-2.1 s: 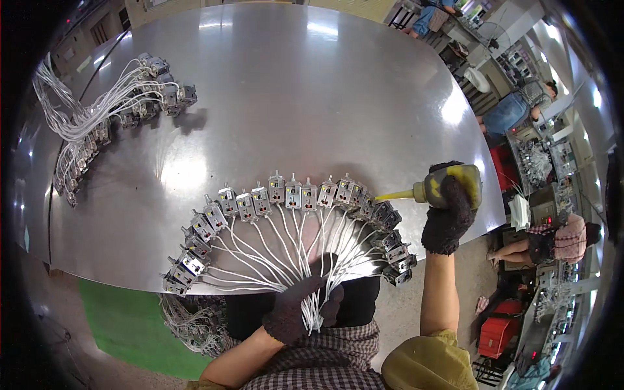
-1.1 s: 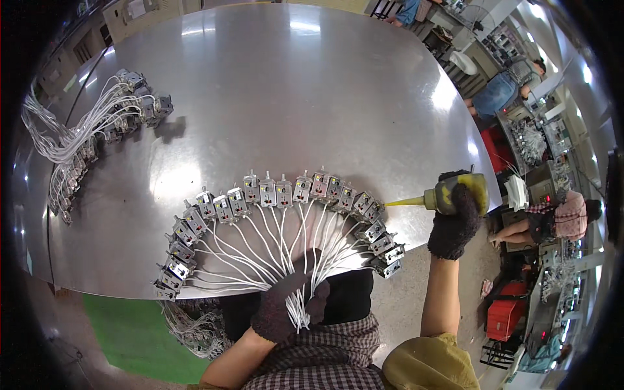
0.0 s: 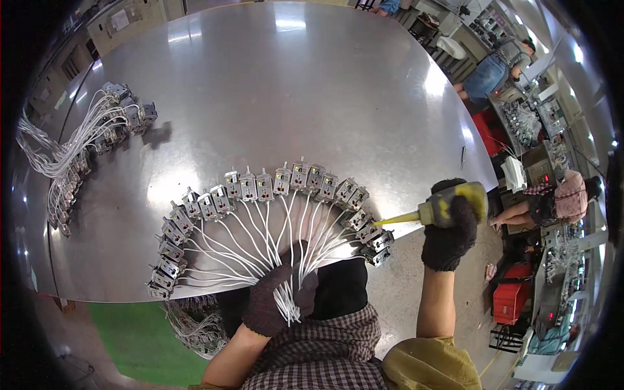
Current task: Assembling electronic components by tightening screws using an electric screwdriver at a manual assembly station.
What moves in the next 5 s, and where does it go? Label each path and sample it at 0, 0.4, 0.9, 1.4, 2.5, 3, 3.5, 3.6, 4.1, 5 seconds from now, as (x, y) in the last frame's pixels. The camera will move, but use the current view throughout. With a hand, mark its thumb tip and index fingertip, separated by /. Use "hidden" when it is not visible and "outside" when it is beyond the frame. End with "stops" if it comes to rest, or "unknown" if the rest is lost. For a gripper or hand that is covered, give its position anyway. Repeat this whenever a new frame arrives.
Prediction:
yellow-nozzle squeeze bottle: (447, 207) (446, 225) (461, 238) (463, 253) (458, 260) (483, 268) (307, 277) (296, 279) (347, 255) (341, 274)
bundle of metal switches with white wires: (273, 214) (276, 214) (279, 216) (280, 216) (290, 202) (331, 249) (342, 264) (341, 265) (327, 265) (350, 266)
left hand: (286, 268)/(305, 249) (287, 267)/(305, 247) (284, 266)/(301, 246) (281, 268)/(300, 247) (288, 242)/(301, 246) (337, 283)/(335, 284) (351, 280)/(358, 269) (355, 276)/(362, 265) (358, 274)/(364, 261) (360, 280)/(358, 270)
right hand: (456, 206)/(454, 184) (447, 223)/(453, 202) (468, 239)/(470, 217) (472, 252)/(470, 230) (480, 254)/(466, 243) (507, 252)/(487, 239) (287, 296)/(302, 221) (278, 302)/(288, 226) (344, 269)/(329, 237) (323, 285)/(336, 215)

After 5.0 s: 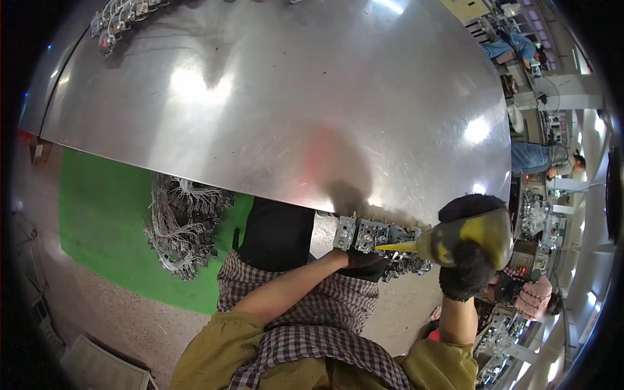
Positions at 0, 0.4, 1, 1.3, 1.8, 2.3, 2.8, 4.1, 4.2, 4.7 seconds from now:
yellow-nozzle squeeze bottle: (464, 240) (445, 255) (466, 249) (459, 254) (488, 248) (465, 280) (464, 276) (489, 258) (483, 274) (471, 281)
bundle of metal switches with white wires: (380, 240) (368, 236) (372, 239) (366, 238) (374, 238) (366, 225) (364, 224) (352, 236) (347, 235) (336, 229)
left hand: (381, 257)/(387, 247) (378, 254)/(385, 245) (370, 244)/(376, 237) (364, 243)/(369, 235) (375, 255)/(368, 253) (369, 257)/(367, 254) (366, 259)/(369, 254) (356, 250)/(351, 252) (355, 248)/(351, 249) (351, 244)/(348, 243)
right hand: (454, 243)/(473, 197) (412, 262)/(429, 226) (472, 251)/(479, 217) (442, 260)/(461, 220) (505, 250)/(497, 219) (455, 283)/(483, 250) (450, 275)/(471, 248) (502, 263)/(497, 237) (495, 279)/(496, 251) (460, 284)/(479, 257)

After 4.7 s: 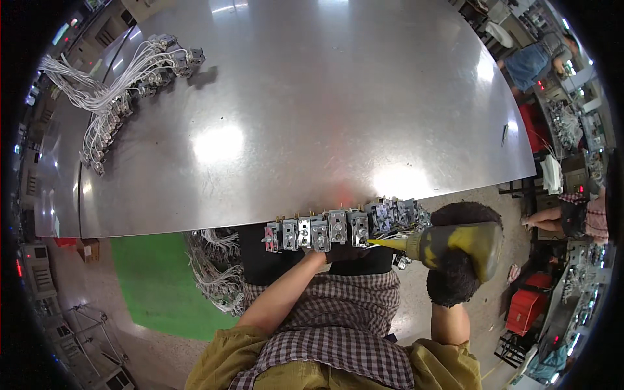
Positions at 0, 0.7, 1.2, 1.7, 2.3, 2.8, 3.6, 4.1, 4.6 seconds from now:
yellow-nozzle squeeze bottle: (454, 247) (466, 220) (454, 231) (436, 249) (451, 220) (430, 243) (454, 227) (473, 227) (469, 235)
bundle of metal switches with white wires: (343, 230) (330, 237) (322, 241) (314, 241) (322, 246) (319, 246) (319, 247) (319, 243) (318, 241)
right hand: (433, 256)/(461, 209) (488, 219)/(477, 186) (460, 249)/(464, 187) (407, 266)/(425, 210) (450, 217)/(454, 184) (401, 243)/(413, 209) (446, 233)/(455, 200) (486, 224)/(479, 205) (474, 235)/(470, 209)

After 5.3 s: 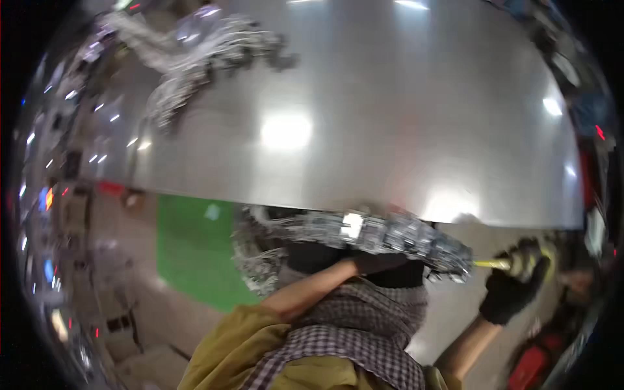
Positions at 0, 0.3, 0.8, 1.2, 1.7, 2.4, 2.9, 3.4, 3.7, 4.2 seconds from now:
yellow-nozzle squeeze bottle: (522, 262) (539, 283) (454, 211) (433, 232) (419, 244) (409, 242) (379, 264) (395, 255) (441, 245) (405, 266)
left hand: (409, 256)/(416, 238) (389, 256)/(395, 250) (390, 242)/(395, 226) (392, 238)/(397, 223) (389, 250)/(396, 236) (394, 244)/(400, 228) (398, 240)/(402, 225) (395, 243)/(399, 224) (396, 243)/(396, 223) (392, 244)/(392, 224)
right hand: (553, 267)/(544, 262) (562, 282)/(553, 252) (473, 216)/(476, 160) (432, 239)/(460, 177) (403, 257)/(448, 187) (394, 265)/(439, 186) (346, 266)/(395, 210) (376, 253)/(398, 218) (433, 245)/(469, 193) (368, 261)/(386, 226)

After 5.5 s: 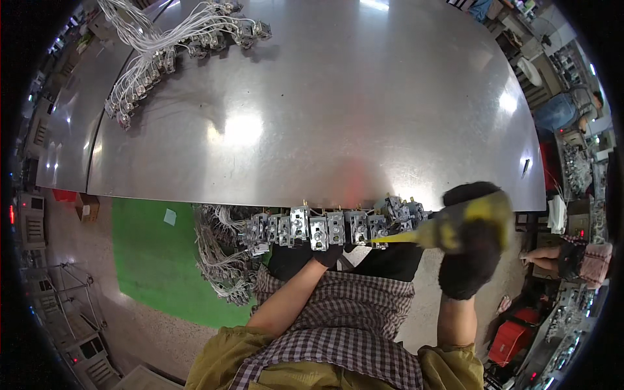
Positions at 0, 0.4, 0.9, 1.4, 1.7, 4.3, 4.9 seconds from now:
yellow-nozzle squeeze bottle: (463, 225) (475, 239) (456, 269) (486, 217) (475, 216) (422, 178) (412, 191)
bundle of metal switches with white wires: (333, 228) (330, 228) (326, 228) (317, 239) (313, 248) (305, 226) (313, 231)
left hand: (336, 228)/(340, 216) (338, 226)/(347, 219) (340, 229)/(343, 220) (325, 233)/(329, 227) (314, 235)/(319, 231) (321, 231)/(321, 219) (336, 241)/(330, 221)
right hand: (475, 235)/(475, 196) (479, 245)/(486, 204) (445, 255)/(436, 224) (502, 218)/(492, 186) (482, 218)/(473, 185) (450, 163)/(422, 147) (404, 210)/(412, 132)

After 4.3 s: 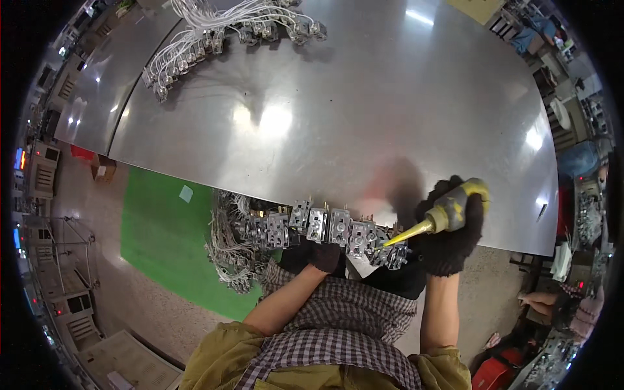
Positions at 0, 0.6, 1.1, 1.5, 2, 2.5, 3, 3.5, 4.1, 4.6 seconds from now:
yellow-nozzle squeeze bottle: (454, 210) (451, 222) (442, 236) (476, 242) (450, 276) (471, 247) (460, 257) (483, 228) (463, 246) (466, 231)
left hand: (341, 237)/(344, 225) (354, 249)/(353, 230) (332, 237)/(346, 228) (346, 240)/(349, 228) stops
right hand: (482, 201)/(461, 181) (444, 238)/(460, 169) (409, 237)/(431, 193) (486, 250)/(493, 199) (410, 277)/(429, 236) (478, 254)/(486, 212) (452, 280)/(473, 215) (500, 225)/(487, 195) (464, 249)/(472, 212) (477, 232)/(468, 210)

